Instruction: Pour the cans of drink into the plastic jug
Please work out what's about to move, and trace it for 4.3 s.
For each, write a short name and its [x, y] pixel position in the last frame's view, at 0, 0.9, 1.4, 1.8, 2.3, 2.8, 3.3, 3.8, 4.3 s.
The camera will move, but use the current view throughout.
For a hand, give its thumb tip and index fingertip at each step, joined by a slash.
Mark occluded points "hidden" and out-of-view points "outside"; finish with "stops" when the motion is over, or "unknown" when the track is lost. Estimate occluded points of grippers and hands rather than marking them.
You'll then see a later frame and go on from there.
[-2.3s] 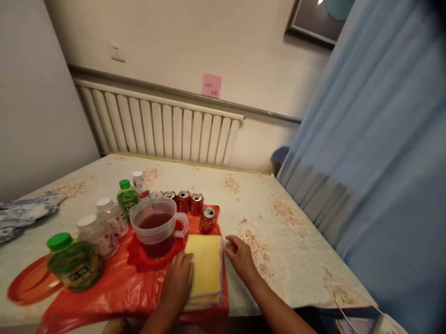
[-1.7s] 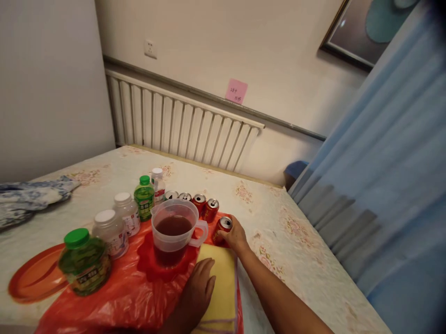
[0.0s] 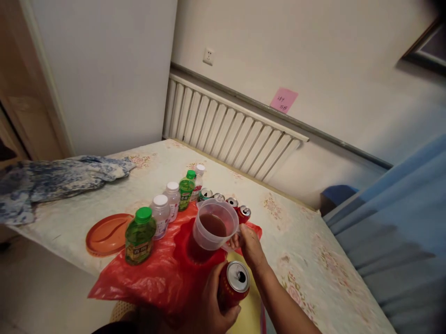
red drink can: [233, 285] [237, 287] [224, 253] [219, 245] [222, 248] [222, 250] stops
clear plastic jug: [212, 231] [235, 219] [280, 248] [283, 274] [277, 275] [272, 274] [270, 273] stops
left hand: [227, 304]/[225, 265] [228, 310]/[230, 266] [220, 265]/[218, 237] [218, 256]/[214, 230] [219, 259]/[218, 232] [221, 262]/[220, 234] stops
right hand: [241, 223]/[234, 243] [274, 201]/[278, 222] [318, 220]/[329, 247] [315, 244]/[333, 273] [305, 248]/[324, 274] [295, 245]/[315, 270] [291, 244]/[312, 266] [289, 244]/[311, 265] [288, 243]/[310, 262]

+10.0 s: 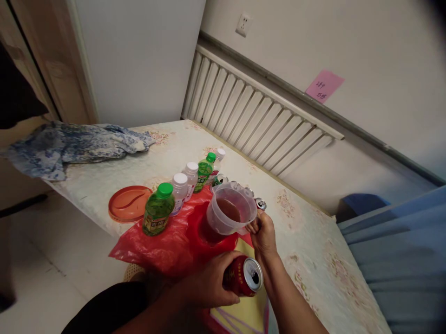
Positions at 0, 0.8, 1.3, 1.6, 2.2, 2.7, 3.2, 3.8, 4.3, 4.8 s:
red drink can: [242, 276] [264, 274] [277, 276] [278, 275] [284, 278] [313, 261] [303, 230] [298, 231] stops
left hand: [234, 302]/[246, 257] [244, 288]/[254, 252] [256, 284]/[262, 254] [258, 284]/[264, 255] [261, 286]/[268, 255] [262, 278]/[267, 251] [264, 274]/[267, 256] [260, 274]/[264, 257] stops
right hand: [257, 211]/[258, 224] [268, 292]/[267, 258] [255, 285]/[263, 258] [256, 284]/[263, 259] [260, 286]/[268, 261] [293, 263]/[300, 252] [291, 230]/[297, 229] [287, 230]/[293, 231] [282, 233]/[289, 234] [283, 234]/[290, 234]

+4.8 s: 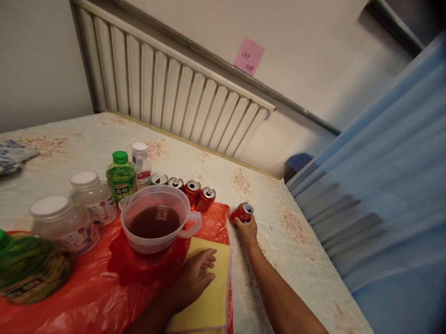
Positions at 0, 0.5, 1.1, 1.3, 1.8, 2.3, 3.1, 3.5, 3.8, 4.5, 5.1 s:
red drink can: [206, 199] [206, 199] [206, 199] [206, 199] [206, 199] [206, 199] [206, 198] [210, 202] [225, 228] [208, 280] [210, 284]
left hand: [211, 275]/[216, 252] [211, 276]/[216, 253] [210, 278]/[216, 254] [209, 279]/[216, 255] [210, 277]/[217, 255] [211, 276]/[217, 254] [201, 283]/[210, 258] [200, 285]/[209, 259] [204, 283]/[200, 243] [202, 300]/[213, 257] [202, 303]/[214, 265]
right hand: [237, 217]/[244, 214] [236, 219]/[243, 213] [234, 222]/[241, 217] [234, 222]/[241, 217] [234, 222]/[242, 215] [235, 225]/[247, 215] [204, 203]/[218, 187] [208, 202]/[219, 188] [227, 233]/[234, 209] [221, 274]/[217, 252] [221, 271]/[216, 261]

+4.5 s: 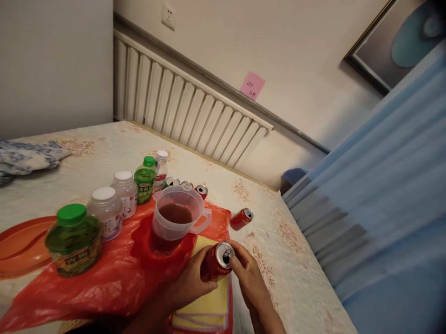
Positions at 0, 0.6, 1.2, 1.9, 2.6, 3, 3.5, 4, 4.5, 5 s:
red drink can: [217, 263] [220, 266] [221, 268] [218, 267] [207, 271] [207, 271] [206, 273] [192, 246] [185, 232] [186, 232]
clear plastic jug: [176, 219] [176, 219] [176, 219] [176, 219] [176, 219] [176, 221] [179, 210] [219, 198] [233, 229] [229, 243]
left hand: [211, 282]/[220, 248] [211, 284]/[221, 254] [211, 285]/[222, 255] [208, 289]/[220, 251] [197, 297]/[206, 257] [195, 303]/[205, 257] [193, 308]/[203, 259] [182, 269]/[185, 235] [180, 251]/[177, 223] [181, 250]/[177, 223]
right hand: [229, 256]/[225, 242] [229, 255]/[224, 249] [229, 257]/[226, 256] [229, 256]/[224, 254] [225, 220]/[221, 215] [207, 210]/[201, 227] [214, 196]/[215, 210] [256, 177]/[263, 191] [262, 200]/[271, 218] [256, 214]/[266, 234]

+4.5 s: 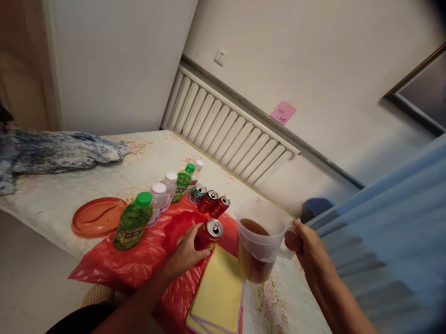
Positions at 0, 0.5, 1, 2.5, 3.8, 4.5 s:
clear plastic jug: [260, 241] [254, 254] stops
right hand: [292, 220]/[299, 239] [284, 232]/[291, 255] [277, 233]/[286, 255] [272, 229]/[285, 247] stops

